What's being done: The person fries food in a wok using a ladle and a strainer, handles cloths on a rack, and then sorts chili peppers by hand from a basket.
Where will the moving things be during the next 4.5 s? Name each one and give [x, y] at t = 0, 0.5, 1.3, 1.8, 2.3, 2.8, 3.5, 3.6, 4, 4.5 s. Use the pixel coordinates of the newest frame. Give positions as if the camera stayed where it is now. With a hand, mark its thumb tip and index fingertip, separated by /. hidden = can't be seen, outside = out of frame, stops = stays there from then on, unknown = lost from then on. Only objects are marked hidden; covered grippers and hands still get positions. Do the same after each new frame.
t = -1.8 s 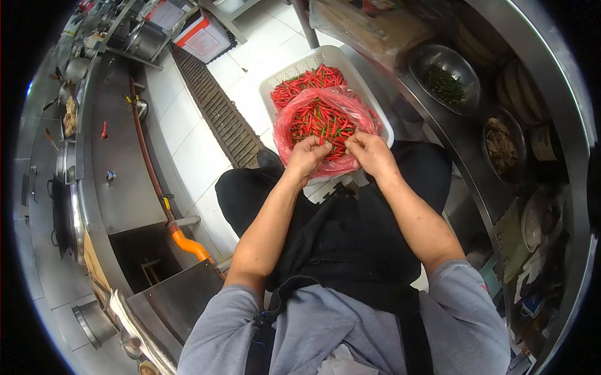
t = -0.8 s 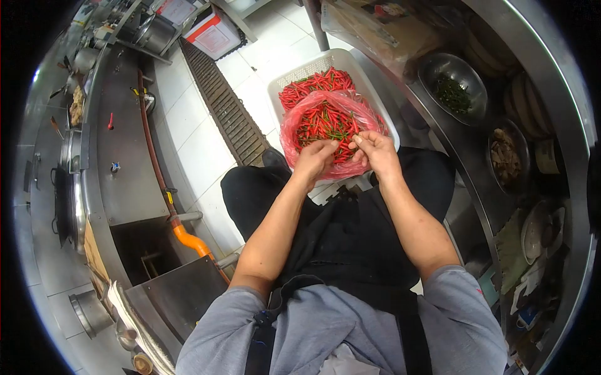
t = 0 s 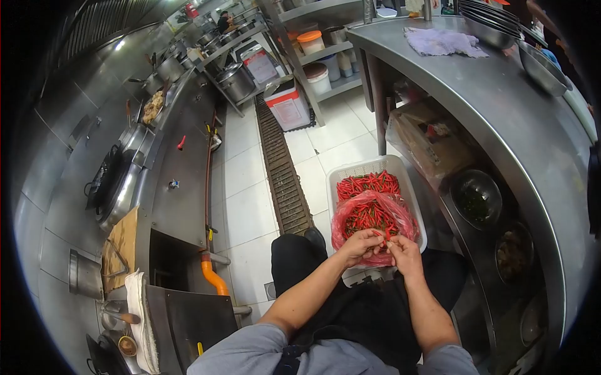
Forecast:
handful of chili peppers: [377, 244] [373, 232] [357, 232] [373, 237] [374, 241] [347, 232] [335, 225] [334, 225] [340, 223] [357, 233]
left hand: [381, 233]/[383, 233] [382, 230]/[383, 231] [363, 228]/[359, 228] [377, 238]/[374, 232] [378, 240]/[377, 234] [352, 219]/[352, 222] [341, 217]/[340, 218] [340, 217]/[340, 218] [347, 218]/[346, 218] [367, 231]/[367, 231]
right hand: [388, 241]/[387, 242] [388, 245]/[387, 246] [468, 194]/[469, 187] [383, 239]/[381, 227] [387, 241]/[387, 237] [444, 215]/[446, 209] [365, 234]/[368, 230] [361, 235]/[365, 232] [373, 214]/[376, 218] [366, 226]/[369, 227]

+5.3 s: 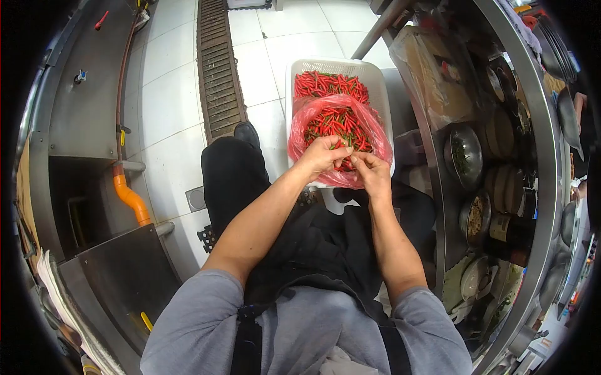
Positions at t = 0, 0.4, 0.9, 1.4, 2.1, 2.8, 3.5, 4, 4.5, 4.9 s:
handful of chili peppers: [337, 148] [336, 156] [319, 146] [316, 143] [343, 151] [333, 145] [338, 145] [343, 156] [346, 161] [351, 157]
left hand: [350, 146]/[350, 148] [347, 144]/[343, 148] [327, 127]/[325, 129] [324, 131]/[322, 131] [355, 153]/[355, 149] [340, 136]/[335, 147] [351, 145]/[351, 143] [350, 159]/[346, 153] [348, 161]/[347, 158] [353, 155]/[354, 149]
right hand: [353, 155]/[350, 154] [352, 168]/[349, 160] [483, 148]/[485, 143] [342, 148]/[347, 141] [359, 143]/[358, 142] [352, 150]/[353, 144] [350, 153]/[347, 154] [358, 151]/[356, 155] [358, 155]/[355, 158] [362, 152]/[359, 156]

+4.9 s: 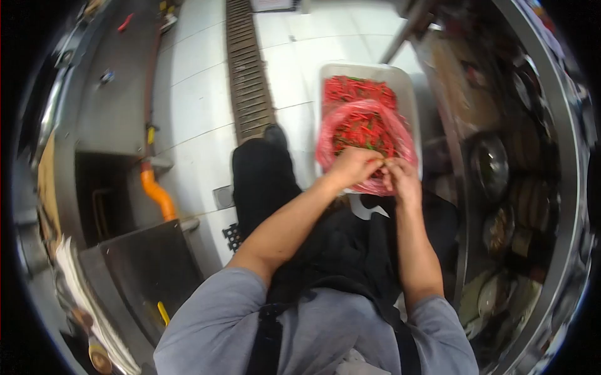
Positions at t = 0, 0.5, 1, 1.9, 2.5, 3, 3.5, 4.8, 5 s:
handful of chili peppers: [377, 164] [364, 153] [359, 153] [349, 144] [364, 153] [361, 156] [363, 156] [362, 158] [358, 157]
left hand: [380, 162]/[381, 156] [365, 142]/[364, 146] [365, 137]/[361, 142] [358, 136]/[354, 136] [375, 146]/[372, 147] [370, 141]/[370, 146] [375, 143]/[374, 146] [367, 147]/[369, 146] [365, 144]/[365, 143]
right hand: [389, 159]/[385, 163] [503, 164]/[504, 163] [391, 155]/[394, 147] [375, 152]/[379, 154] [377, 154]/[374, 157] [378, 157]/[376, 153] [386, 162]/[382, 162] [395, 154]/[398, 141] [378, 160]/[383, 150]

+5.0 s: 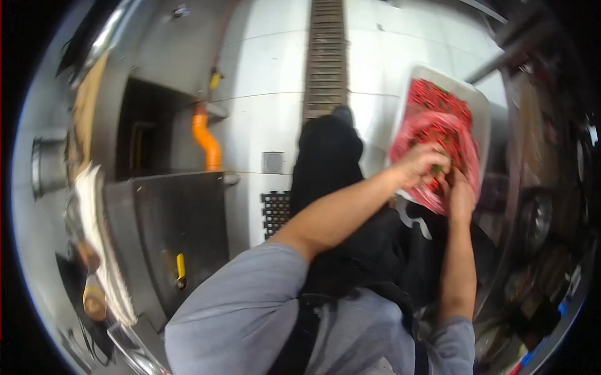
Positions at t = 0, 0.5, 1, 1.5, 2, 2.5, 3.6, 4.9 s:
handful of chili peppers: [436, 170] [432, 160] [437, 172] [437, 174] [436, 166] [438, 171] [458, 125] hidden
left hand: [446, 159]/[446, 158] [446, 152]/[443, 146] [451, 165]/[449, 167] [452, 165]/[449, 165] [450, 162]/[448, 161] [451, 167]/[449, 165] [469, 122]/[466, 121] [440, 140]/[446, 132]
right hand: [445, 177]/[453, 169] [451, 177]/[454, 177] [464, 178]/[462, 175] [454, 178]/[455, 172] [455, 178]/[451, 176] [456, 179]/[453, 176] [453, 192]/[450, 191] [449, 193]/[454, 192]

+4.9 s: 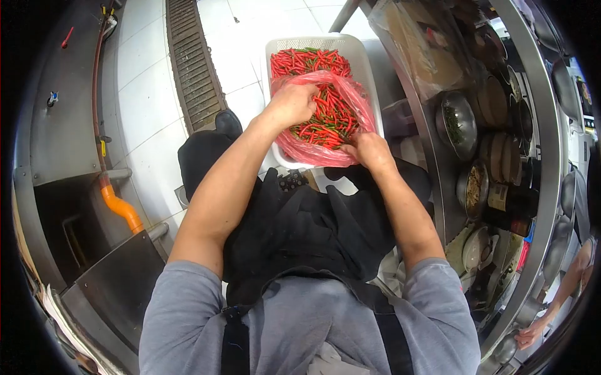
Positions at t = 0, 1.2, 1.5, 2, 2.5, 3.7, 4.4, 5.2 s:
handful of red and green chili peppers: [312, 101] [345, 112] [341, 108] [340, 113] [342, 111] [344, 112] [344, 116] [314, 87]
left hand: [311, 100]/[315, 89] [351, 115]/[351, 111] [350, 105]/[348, 103] [347, 119]/[347, 115] [348, 97]/[347, 101] [355, 110]/[351, 112] [353, 110]/[353, 107] [325, 66]/[323, 72]
right hand: [348, 143]/[354, 139] [359, 121]/[357, 121] [368, 115]/[366, 114] [356, 120]/[353, 120] [361, 121]/[357, 118] [359, 119]/[355, 118] [355, 125]/[352, 126] [465, 121]/[470, 118]

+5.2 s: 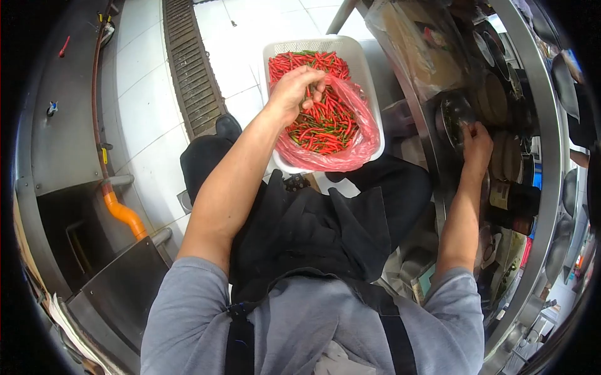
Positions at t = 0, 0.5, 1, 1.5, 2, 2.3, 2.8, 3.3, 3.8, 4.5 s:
handful of red and green chili peppers: [311, 92] [308, 93] [311, 89] [335, 119] [334, 120] [336, 119] [333, 120] stops
left hand: [321, 70]/[319, 76] [318, 78]/[314, 80] [320, 80]/[318, 82] [344, 102]/[347, 105] [345, 110]/[345, 110] [346, 109]/[345, 111] [343, 108]/[340, 111] [340, 107]/[343, 107] [346, 112]/[338, 116] [343, 95]/[344, 108]
right hand: [465, 121]/[470, 118] [331, 125]/[333, 118] [349, 111]/[348, 112] [365, 120]/[363, 116] [348, 126]/[346, 125] [348, 123]/[347, 125] [347, 129]/[343, 128] [345, 129]/[346, 142] [340, 135]/[336, 141] [371, 118]/[363, 114]

